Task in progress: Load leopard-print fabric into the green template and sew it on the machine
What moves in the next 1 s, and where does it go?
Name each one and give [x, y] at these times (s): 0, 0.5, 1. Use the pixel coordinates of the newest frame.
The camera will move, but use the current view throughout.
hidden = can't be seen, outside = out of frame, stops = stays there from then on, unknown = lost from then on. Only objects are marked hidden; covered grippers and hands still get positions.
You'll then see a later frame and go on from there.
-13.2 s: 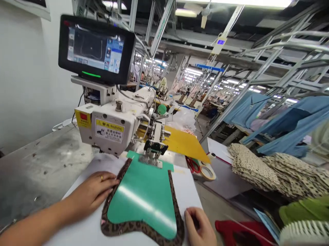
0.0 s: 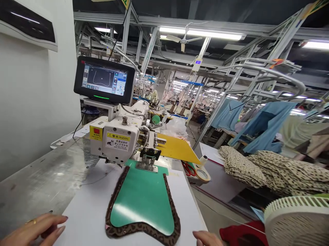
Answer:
green sewing template with white base: [143, 200] [148, 195] [149, 194]

